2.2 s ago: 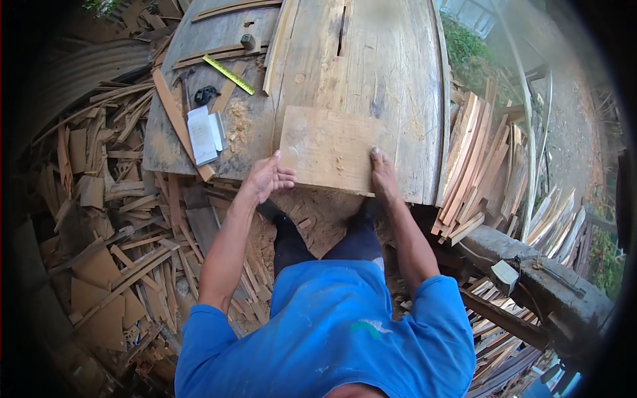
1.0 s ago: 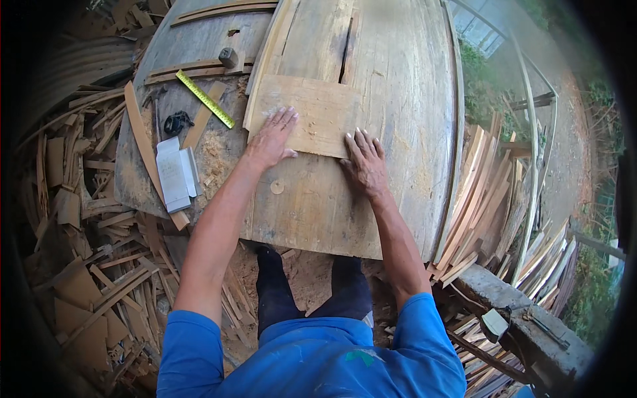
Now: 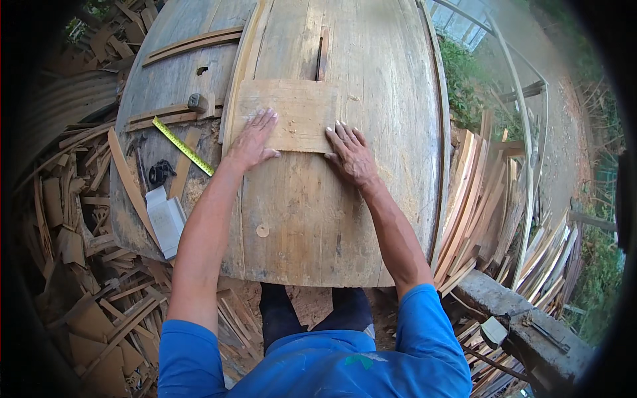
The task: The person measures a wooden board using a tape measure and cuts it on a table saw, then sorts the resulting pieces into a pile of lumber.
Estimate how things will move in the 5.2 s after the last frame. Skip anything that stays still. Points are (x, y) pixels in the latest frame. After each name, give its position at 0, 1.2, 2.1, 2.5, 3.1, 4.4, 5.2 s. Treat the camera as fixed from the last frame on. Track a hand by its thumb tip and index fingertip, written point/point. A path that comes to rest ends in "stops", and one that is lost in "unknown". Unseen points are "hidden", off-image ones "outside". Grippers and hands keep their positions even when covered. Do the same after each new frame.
light wooden board: (286, 115) (289, 78) (288, 59) (282, 58) (291, 20) (418, 35) (435, 117)
narrow wooden offcut: hidden hidden (338, 64) (359, 58) (375, 70) (375, 87) (393, 112)
right hand: (326, 153)/(330, 128) (326, 113)/(330, 91) (326, 91)/(329, 71) (350, 82)/(358, 65) (365, 98)/(375, 80) (360, 100)/(374, 83) (375, 139)/(384, 118)

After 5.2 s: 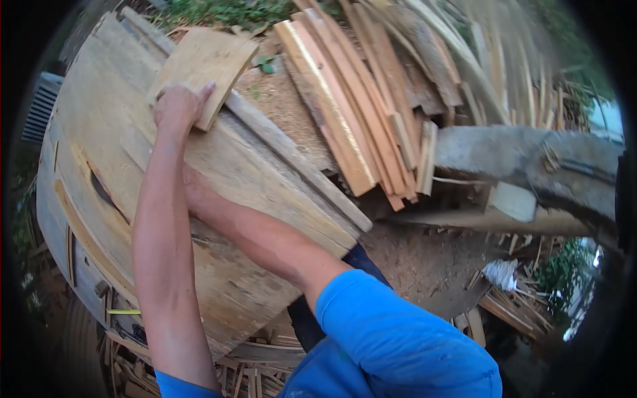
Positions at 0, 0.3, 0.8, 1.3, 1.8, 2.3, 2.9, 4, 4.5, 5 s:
light wooden board: (204, 72) (253, 121) (290, 240) (310, 297) (304, 361) (232, 364) (196, 339) (246, 352) (422, 268) (410, 98)
narrow wooden offcut: (141, 154) (259, 231) (399, 233) (346, 220) (310, 334) (199, 330) (204, 321) (210, 349) (425, 309) (417, 206)
square wooden board: hidden hidden hidden (205, 337) (205, 337) (205, 337) hidden (247, 356) (410, 266) (385, 97)
left hand: (210, 84)/(173, 96) (250, 138)/(208, 141) (310, 241)/(261, 222) (343, 274)/(303, 281) (313, 350)/(309, 344) (242, 352)/(241, 348) (205, 328)/(206, 322) (253, 358)/(254, 353) (390, 277)/(381, 263) (381, 109)/(358, 102)
right hand: (155, 194)/(143, 168) (293, 257)/(283, 235) (402, 263)/(403, 231) (373, 244)/(362, 209) (332, 342)/(310, 327) (227, 339)/(202, 322) (229, 335)/(205, 316) (234, 346)/(211, 336) (426, 335)/(426, 307) (422, 226)/(431, 207)

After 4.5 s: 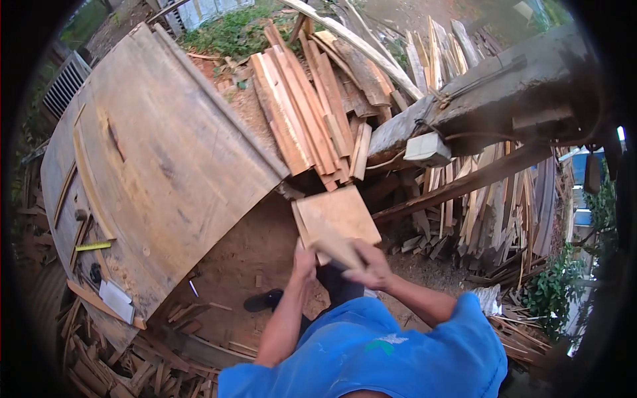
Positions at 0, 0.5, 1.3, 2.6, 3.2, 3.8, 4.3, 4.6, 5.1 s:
light wooden board: (338, 219) (323, 91) (338, 121) (343, 120) hidden hidden hidden hidden hidden
narrow wooden offcut: (334, 245) (345, 184) hidden hidden hidden hidden hidden hidden hidden
square wooden board: (331, 224) (314, 100) (330, 128) hidden hidden hidden hidden hidden hidden
long wide dark brown plank: (463, 186) (463, 186) (463, 186) (463, 186) (463, 186) (463, 186) (463, 186) (451, 165) (473, 206)
left hand: (317, 242)/(311, 233) (309, 106)/(296, 106) (319, 138)/(297, 136) (341, 255)/(328, 245) (362, 322)/(364, 319) (388, 282)/(385, 274) (472, 186)/(466, 168) (461, 158)/(442, 144) (490, 237)/(490, 223)
right hand: (341, 279)/(337, 246) (350, 200)/(360, 187) (347, 252)/(347, 242) (362, 260)/(358, 256) (324, 239)/(320, 234) (311, 368)/(309, 365) (371, 346)/(370, 343) (399, 322)/(398, 318) (429, 301)/(429, 295)

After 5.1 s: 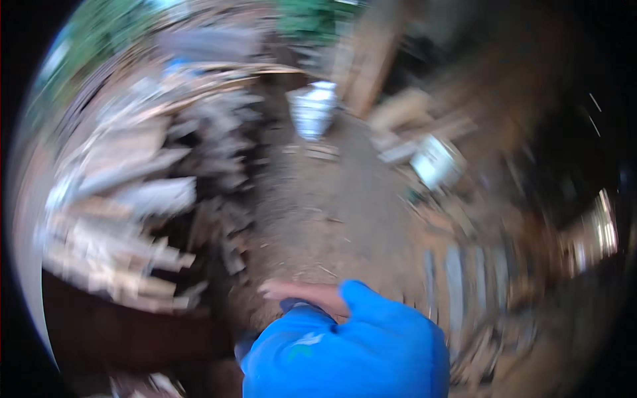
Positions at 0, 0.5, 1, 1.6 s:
long wide dark brown plank: (129, 333) (142, 338) (153, 343) outside
left hand: (142, 310)/(131, 310) (227, 252)/(218, 248) (163, 326)/(157, 327) outside
right hand: (266, 298)/(262, 292) (277, 290)/(275, 287) (248, 287)/(238, 282) (231, 397)/(189, 392)

